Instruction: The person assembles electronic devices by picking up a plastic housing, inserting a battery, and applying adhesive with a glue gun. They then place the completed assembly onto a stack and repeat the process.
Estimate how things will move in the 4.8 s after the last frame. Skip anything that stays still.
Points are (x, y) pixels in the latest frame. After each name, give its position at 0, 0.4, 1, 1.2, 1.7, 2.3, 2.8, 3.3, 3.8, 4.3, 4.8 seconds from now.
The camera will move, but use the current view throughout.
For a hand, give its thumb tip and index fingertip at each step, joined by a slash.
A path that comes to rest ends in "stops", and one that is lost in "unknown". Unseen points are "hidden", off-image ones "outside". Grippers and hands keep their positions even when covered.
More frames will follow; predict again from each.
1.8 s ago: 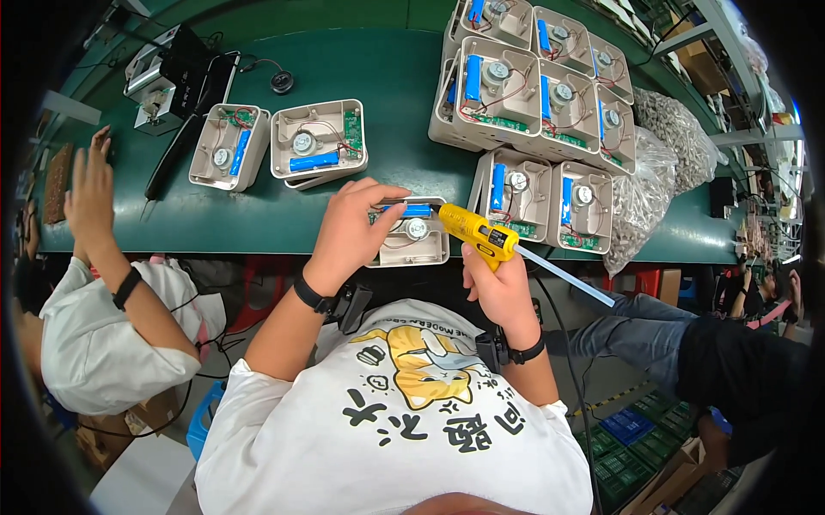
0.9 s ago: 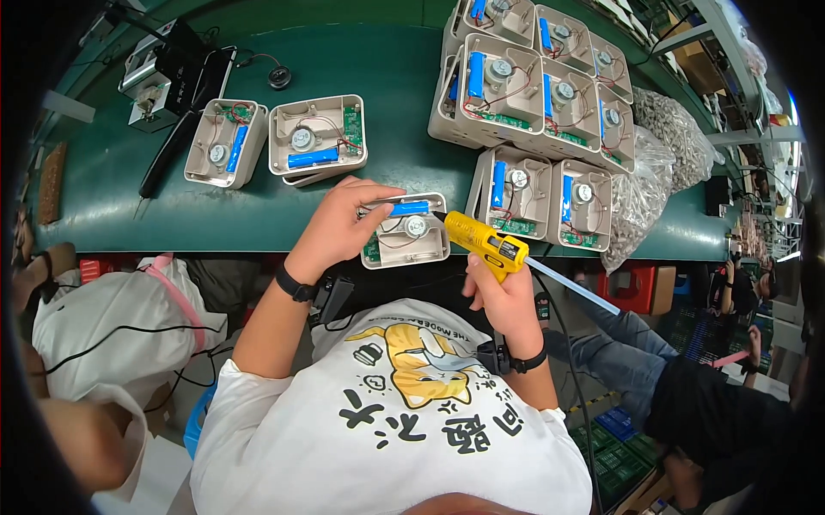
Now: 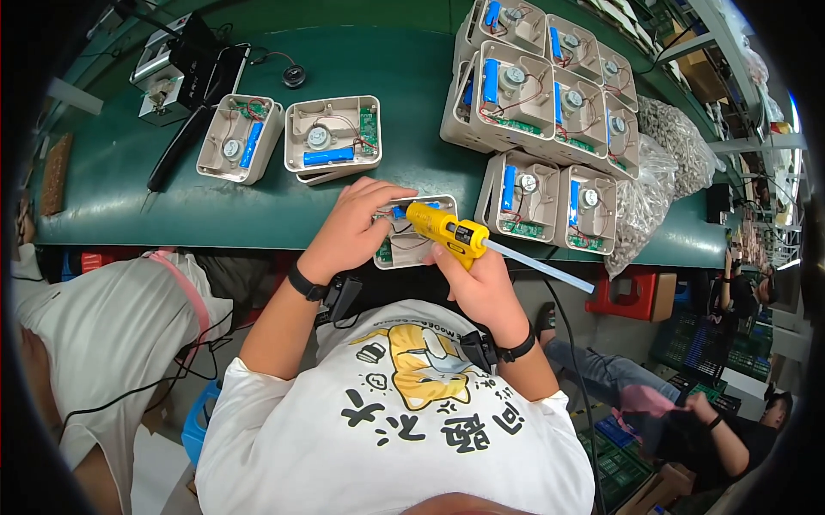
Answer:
yellow hot glue gun: (449, 232) (525, 253) (610, 292) (613, 287) (616, 282) (605, 280) (602, 272) (603, 282) (603, 290) (599, 294) (599, 300)
beige plastic housing with electronics: (415, 232) (417, 204) (474, 221) (543, 207) (544, 197) stops
left hand: (382, 223)/(409, 195) (406, 224)/(382, 169) (460, 266)/(476, 159) (520, 255)/(540, 167) (486, 251)/(512, 192) (499, 280)/(511, 266) (493, 279)/(505, 265) (464, 248)/(472, 244) (379, 8)/(374, 2) (379, 3)/outside outside
right hand: (439, 250)/(435, 238) (509, 266)/(500, 245) (595, 301)/(582, 291) (602, 298)/(589, 289) (604, 292)/(592, 281) (592, 295)/(580, 282) (590, 283)/(577, 273) (592, 297)/(579, 286) (593, 306)/(579, 292) (590, 307)/(576, 296) (589, 315)/(573, 303)

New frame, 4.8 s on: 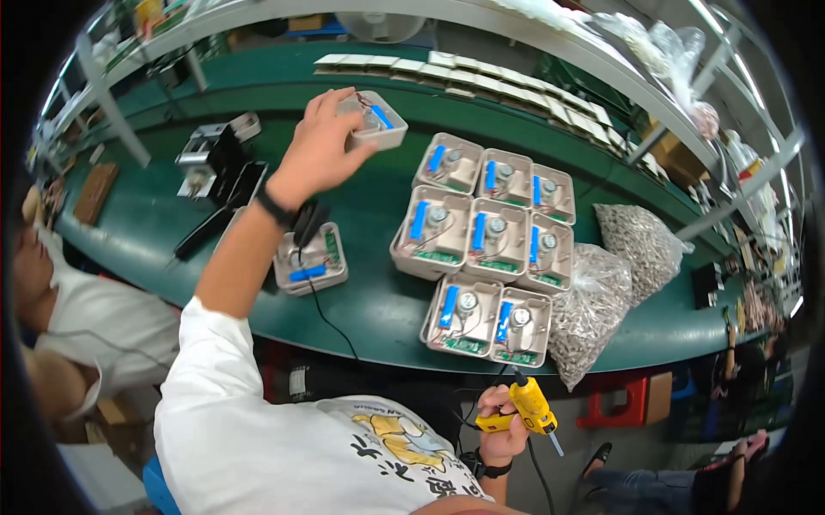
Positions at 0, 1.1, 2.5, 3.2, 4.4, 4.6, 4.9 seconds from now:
yellow hot glue gun: (531, 406) (493, 427) (394, 350) (400, 351) (426, 353) stops
beige plastic housing with electronics: (370, 121) (325, 306) (337, 338) (337, 338) (347, 344) stops
blue cylindrical battery: (382, 117) (342, 273) (331, 287) (342, 295) (361, 330) stops
left hand: (364, 150)/(354, 133) (363, 314)/(348, 304) (328, 310)/(325, 311) (331, 311)/(326, 312) (353, 326)/(345, 322) (347, 324)/(351, 314) (348, 326)/(356, 317)
right hand: (518, 419)/(504, 409) (478, 444)/(467, 432) (383, 364)/(380, 352) (385, 364)/(387, 359) (414, 363)/(412, 353) (404, 363)/(403, 357) (405, 365)/(406, 356)

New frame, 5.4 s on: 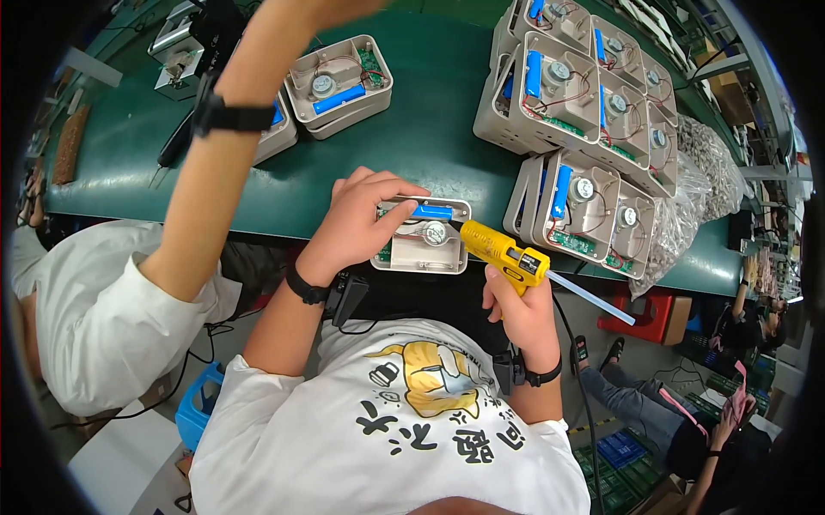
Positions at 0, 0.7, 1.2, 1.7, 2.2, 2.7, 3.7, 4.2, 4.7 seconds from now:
yellow hot glue gun: (504, 255) (465, 238) (459, 239) (546, 272) (580, 321) (635, 329) (626, 314) stops
beige plastic housing with electronics: (421, 236) (423, 235) (423, 235) (425, 188) outside outside (641, 71) stops
beige plastic housing with electronics: outside outside outside outside outside outside outside outside (404, 193)
blue cylindrical battery: (431, 211) (428, 210) (428, 208) (405, 173) outside outside (641, 59) stops
blue cylindrical battery: hidden hidden hidden hidden hidden hidden outside (379, 60) (417, 211)
left hand: (409, 208)/(421, 198) (390, 225)/(420, 196) (382, 216)/(411, 193) (420, 219)/(391, 148) (426, 3)/outside (557, 3)/outside (338, 6)/outside outside (408, 251)/(398, 238)
right hand: (490, 270)/(486, 262) (455, 259)/(452, 260) (452, 259)/(448, 242) (529, 293)/(514, 269) (567, 339)/(551, 323) (626, 347)/(609, 339) (614, 341)/(599, 319) (618, 348)/(603, 324) (614, 350)/(597, 327)

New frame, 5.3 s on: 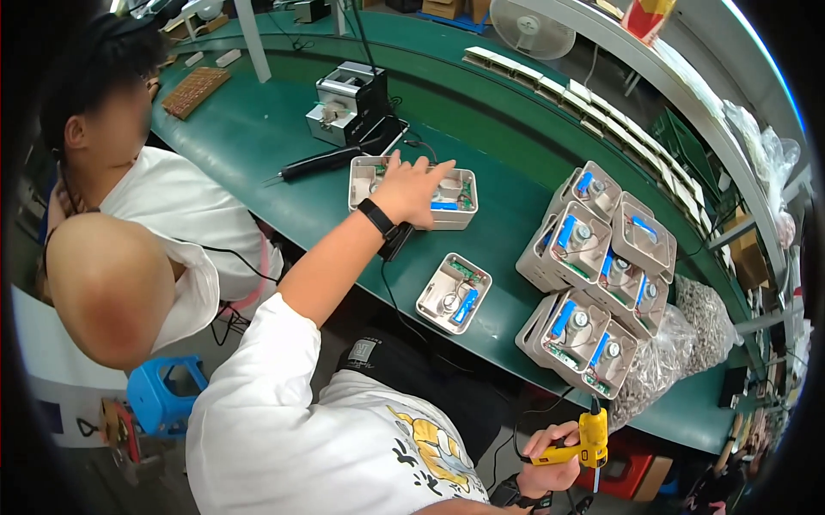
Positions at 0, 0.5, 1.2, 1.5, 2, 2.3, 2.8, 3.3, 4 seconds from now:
yellow hot glue gun: (592, 438) (587, 421) (588, 422) (582, 418) (565, 405) (556, 400) (541, 380) (526, 355) (487, 324)
beige plastic housing with electronics: (454, 294) (454, 294) (454, 294) (454, 294) (469, 304) (468, 313) (467, 317) (461, 315) (461, 315)
beige plastic housing with electronics: (441, 194) (448, 209) (419, 202) (408, 197) (411, 203) stops
blue cylindrical battery: (465, 306) (465, 306) (465, 306) (465, 306) (482, 297) (477, 301) (475, 302) (461, 265) (455, 263)
left hand: (424, 224)/(448, 162) (432, 238)/(447, 176) (417, 232)/(404, 180) (420, 256)/(427, 221) (439, 317)/(461, 282) (452, 311)/(464, 286) (457, 304)/(462, 296) (455, 280)/(454, 273) (449, 277)/(451, 266)
right hand: (576, 457)/(568, 438) (570, 443)/(563, 423) (572, 442)/(564, 422) (568, 444)/(559, 422) (549, 431)/(539, 411) (541, 426)/(531, 406) (524, 400)/(516, 384) (506, 367)/(501, 352) (475, 339)/(471, 343)

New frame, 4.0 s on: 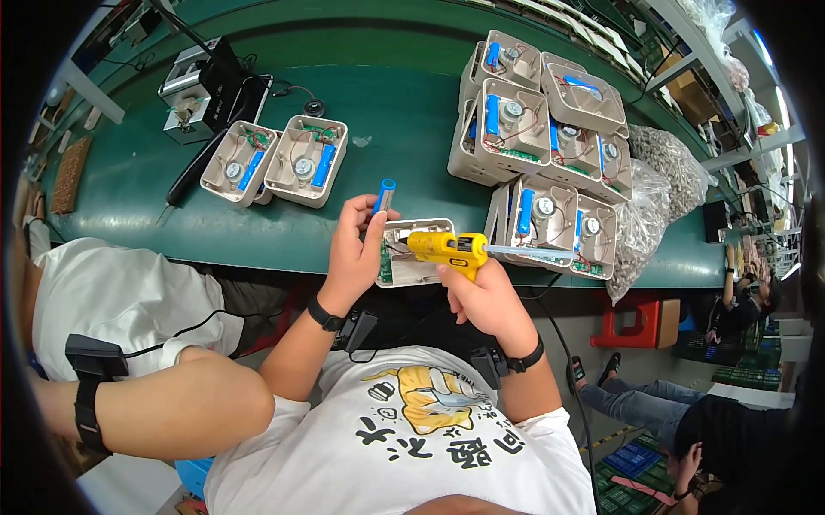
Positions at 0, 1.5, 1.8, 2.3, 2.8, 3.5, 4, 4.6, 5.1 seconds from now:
yellow hot glue gun: (447, 248) (484, 257) (482, 255) (482, 264) (456, 257) (441, 253) (483, 269) (497, 280) (535, 296)
beige plastic housing with electronics: (415, 252) (415, 255) (414, 254) (415, 256) (412, 255) (414, 254) (396, 248) (404, 225) (427, 227)
blue cylindrical battery: (383, 200) (421, 235) (420, 236) (414, 234) (413, 234) (416, 231) (402, 230) (397, 214) (414, 230)
left hand: (384, 216)/(381, 203) (402, 228)/(402, 217) (401, 232)/(403, 221) (391, 243)/(405, 223) (383, 243)/(406, 221) (383, 240)/(405, 219) (358, 220)/(379, 209) (376, 236)/(374, 196) (417, 270)/(423, 184)
right hand: (442, 270)/(439, 274) (473, 270)/(466, 271) (469, 272)/(467, 278) (470, 280)/(463, 276) (448, 272)/(442, 273) (435, 270)/(431, 262) (474, 284)/(461, 268) (489, 294)/(476, 273) (518, 309)/(507, 290)

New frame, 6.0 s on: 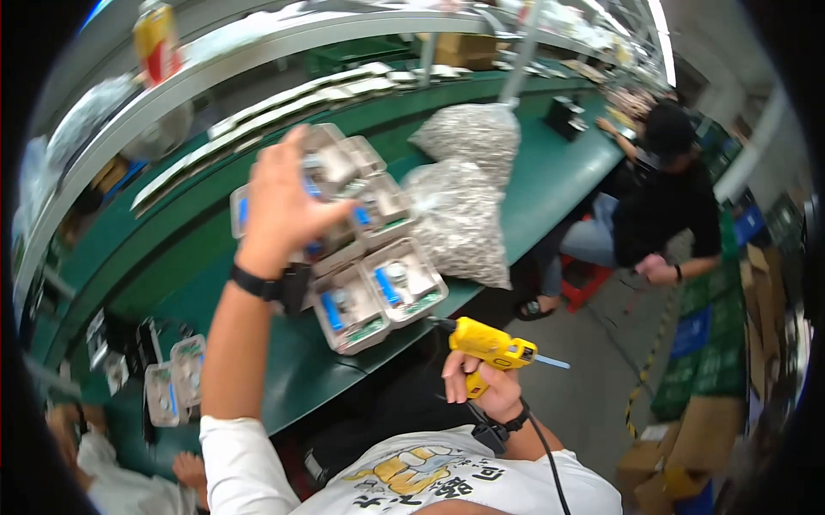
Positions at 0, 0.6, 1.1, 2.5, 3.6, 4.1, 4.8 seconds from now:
yellow hot glue gun: (490, 345) (472, 347) (464, 351) (513, 329) (422, 343) (423, 352) (395, 369)
beige plastic housing with electronics: (297, 183) (310, 179) (302, 178) (257, 217) (264, 214) stops
beige plastic housing with electronics: (191, 371) hidden hidden hidden (200, 373) (258, 386) (279, 403)
blue cylindrical battery: (280, 271) (288, 185) (278, 183) (240, 223) (247, 220) stops
left hand: (349, 206)/(306, 129) (313, 212)/(277, 143) (308, 209)/(275, 140) (260, 248)/(236, 184) (224, 387)/(208, 385) (303, 407)/(291, 404) (263, 389)/(261, 384)
right hand: (489, 370)/(469, 367) (471, 370)/(451, 369) (464, 376)/(444, 375) (510, 351)/(494, 351) (425, 368)/(412, 371) (427, 375)/(415, 378) (398, 391)/(386, 392)

